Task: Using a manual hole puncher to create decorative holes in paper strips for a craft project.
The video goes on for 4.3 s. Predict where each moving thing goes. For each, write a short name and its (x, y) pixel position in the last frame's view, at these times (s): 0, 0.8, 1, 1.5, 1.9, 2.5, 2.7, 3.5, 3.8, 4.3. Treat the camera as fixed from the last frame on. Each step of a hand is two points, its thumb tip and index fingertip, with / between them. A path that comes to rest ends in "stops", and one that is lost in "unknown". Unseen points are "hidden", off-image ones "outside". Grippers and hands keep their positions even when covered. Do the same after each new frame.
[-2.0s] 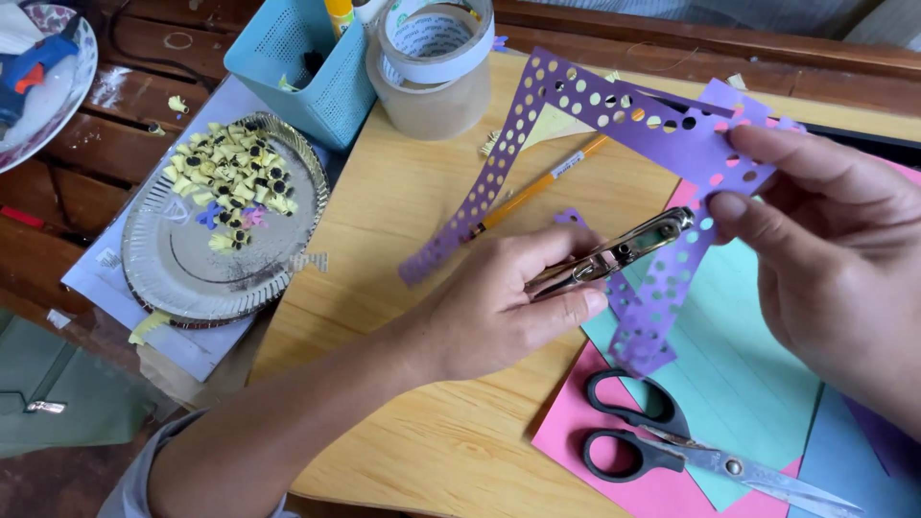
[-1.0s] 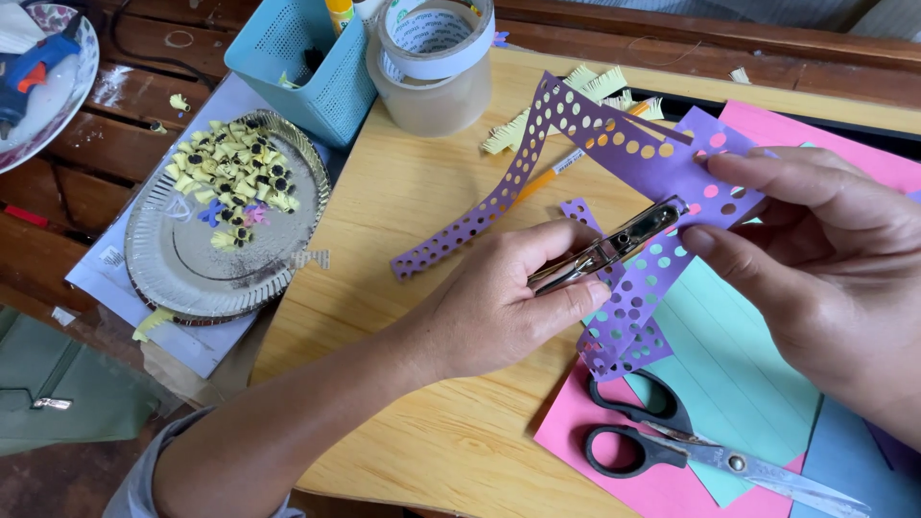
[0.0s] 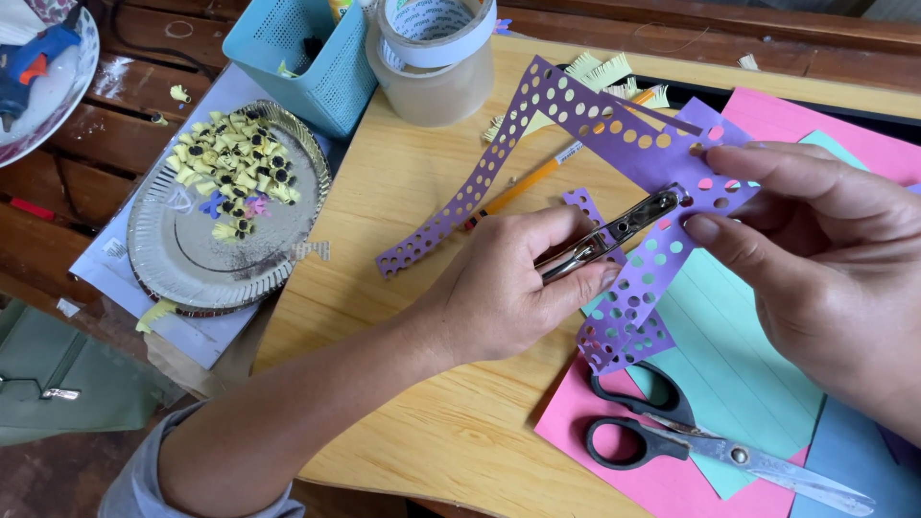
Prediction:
purple perforated paper strip: (684, 170) (687, 174) (688, 176) (675, 175) (684, 183) (689, 196) (693, 200) (689, 200) (689, 202) (688, 209)
left hand: (612, 268)/(611, 262) (605, 267)/(604, 270) (607, 271)/(607, 271) (604, 272)/(606, 269) (606, 268)/(592, 271) (611, 264)/(575, 274) (610, 268)/(587, 275) (595, 265)/(580, 280) (605, 264)/(580, 277) (613, 269)/(562, 277)
right hand: (695, 226)/(721, 157) (685, 234)/(701, 159) (687, 237)/(700, 159) (683, 234)/(695, 169) (675, 242)/(696, 165) (668, 248)/(690, 161) (670, 247)/(686, 166) (673, 237)/(683, 162) (672, 240)/(684, 166) (669, 247)/(681, 172)

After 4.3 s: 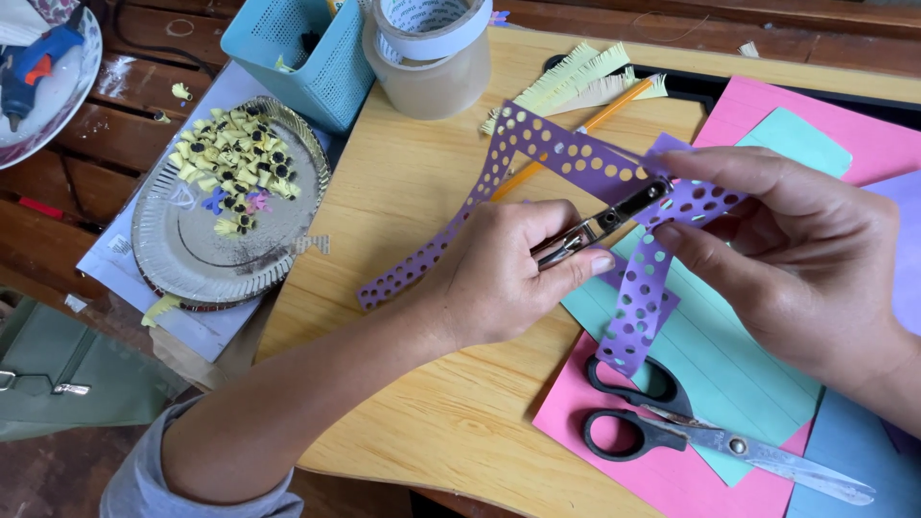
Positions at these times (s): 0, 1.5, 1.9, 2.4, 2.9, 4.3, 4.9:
purple perforated paper strip: (684, 197) (686, 191) (685, 192) (686, 195) (690, 179) (684, 184) (682, 190)
left hand: (608, 258)/(557, 268) (601, 253)/(584, 246) (607, 252)/(570, 249) (607, 253)/(541, 251) (570, 253)/(599, 249) (604, 245)/(568, 255) (606, 249)/(546, 253)
right hand: (665, 236)/(676, 160) (680, 226)/(688, 163) (677, 228)/(688, 165) (671, 230)/(679, 167) (683, 211)/(693, 142) (676, 222)/(694, 157) (673, 223)/(687, 164)

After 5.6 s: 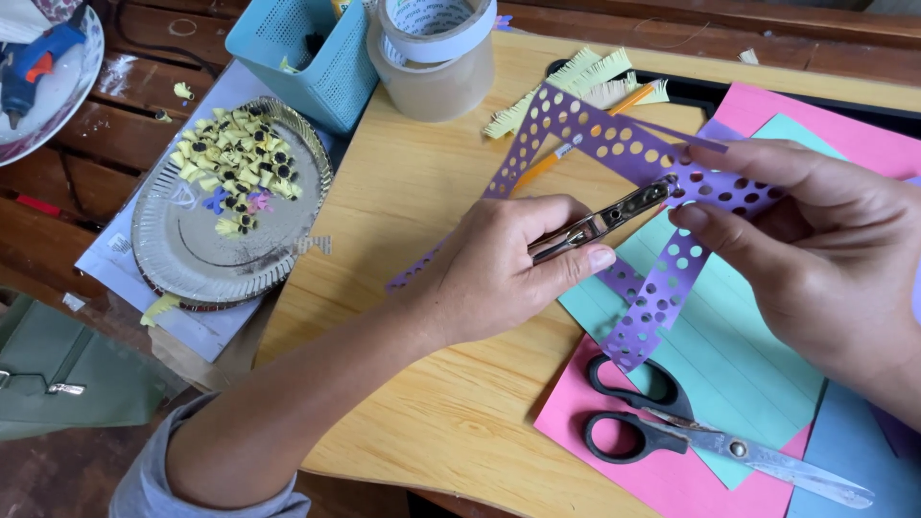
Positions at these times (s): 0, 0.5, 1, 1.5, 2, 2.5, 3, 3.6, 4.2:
left hand: (606, 252)/(595, 254) (605, 250)/(573, 258) (612, 256)/(553, 260) (611, 258)/(541, 259) (591, 256)/(576, 269) (580, 259)/(567, 275) (579, 256)/(577, 269) (590, 251)/(567, 263) (603, 257)/(542, 262)
right hand: (683, 210)/(697, 153) (679, 213)/(693, 149) (681, 216)/(693, 153) (679, 224)/(697, 158) (689, 210)/(699, 156) (684, 213)/(681, 159) (681, 216)/(672, 161) (672, 231)/(663, 166) (668, 236)/(659, 169)

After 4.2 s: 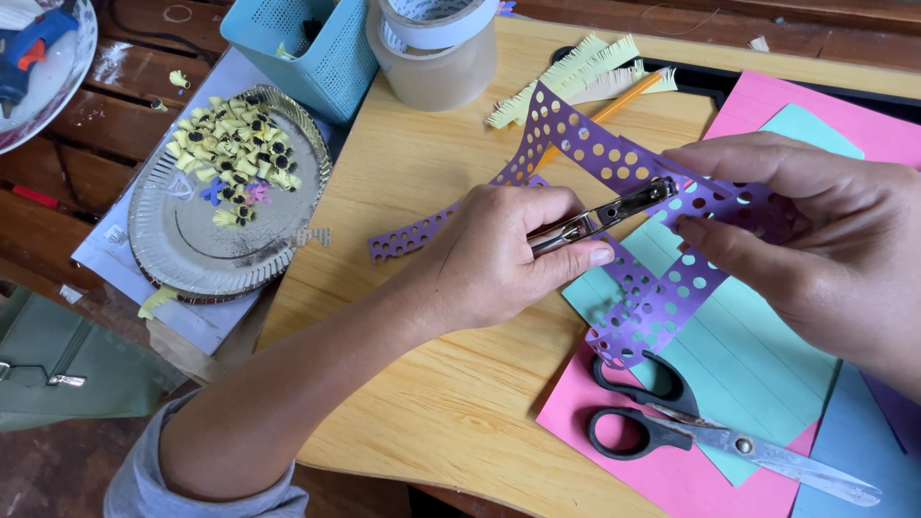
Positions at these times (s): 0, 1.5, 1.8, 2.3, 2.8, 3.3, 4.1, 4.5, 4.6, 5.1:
purple perforated paper strip: (694, 193) (690, 198) (689, 197) (686, 196) (694, 200) (693, 185) (723, 192) stops
left hand: (607, 251)/(545, 256) (609, 255)/(541, 258) (609, 254)/(542, 260) (607, 253)/(541, 256) (603, 265)/(542, 265) (561, 250)/(586, 250) (545, 239)/(588, 204) (599, 251)/(614, 208) (605, 256)/(618, 218) (610, 259)/(632, 226)
right hand: (674, 230)/(667, 161) (671, 227)/(659, 170) (671, 226)/(660, 164) (670, 224)/(662, 163) (672, 229)/(661, 166) (681, 218)/(675, 157) (692, 218)/(687, 160) (687, 220)/(689, 164) (688, 221)/(687, 165) (693, 214)/(686, 159)

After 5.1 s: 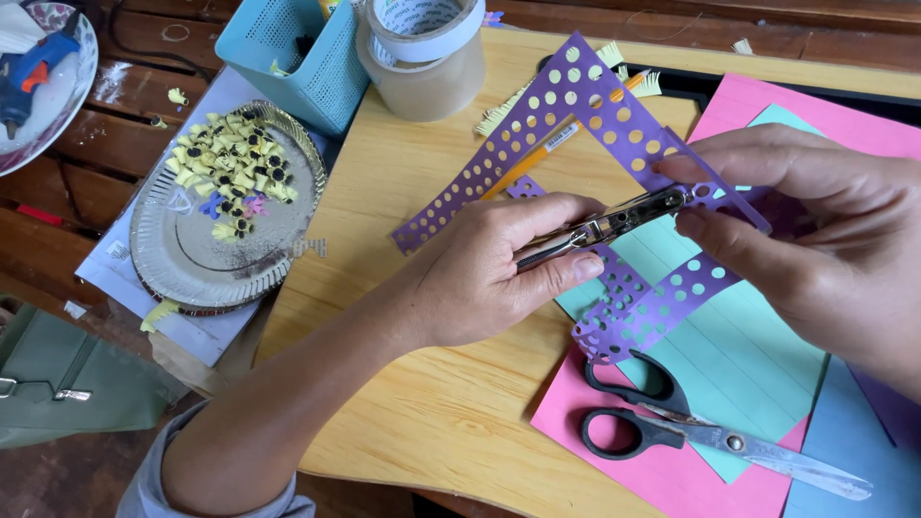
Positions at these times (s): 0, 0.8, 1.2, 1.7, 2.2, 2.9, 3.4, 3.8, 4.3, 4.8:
metal hole puncher: (602, 227) (598, 224) (599, 224) (598, 226) (591, 217) (592, 218) (591, 218) (591, 214) (567, 186) (564, 187)
purple perforated paper strip: (705, 191) (703, 193) (702, 194) (700, 197) (699, 184) (697, 191) (696, 192) (697, 190) (687, 182) (682, 219)
left hand: (597, 264)/(618, 231) (596, 258)/(590, 247) (595, 258)/(585, 251) (594, 263)/(578, 250) (583, 251)/(610, 207) (583, 250)/(587, 245) (583, 251)/(574, 254) (573, 248)/(595, 193) (554, 222)/(572, 169) (553, 222)/(568, 166)
right hand: (677, 218)/(668, 164) (676, 219)/(669, 164) (675, 220)/(669, 165) (673, 224)/(665, 166) (682, 208)/(682, 160) (678, 215)/(672, 156) (674, 214)/(669, 155) (681, 213)/(670, 151) (687, 211)/(709, 77) (850, 70)/(700, 73)

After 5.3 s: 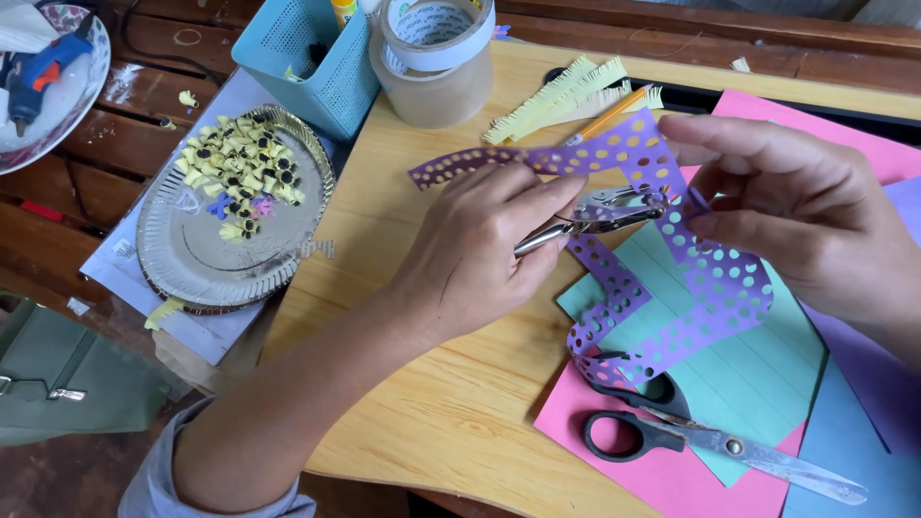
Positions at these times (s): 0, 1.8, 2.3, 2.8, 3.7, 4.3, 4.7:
metal hole puncher: (590, 216) (512, 136) (521, 144) (530, 157) (577, 216) (581, 210) (586, 223)
purple perforated paper strip: (691, 237) hidden hidden (886, 144) (785, 110) (819, 178) (788, 131)
left hand: (552, 232)/(581, 181) (514, 170)/(531, 136) (515, 180)/(536, 148) (526, 191)/(544, 145) (564, 267)/(589, 240) (567, 259)/(598, 208) (571, 269)/(600, 216)

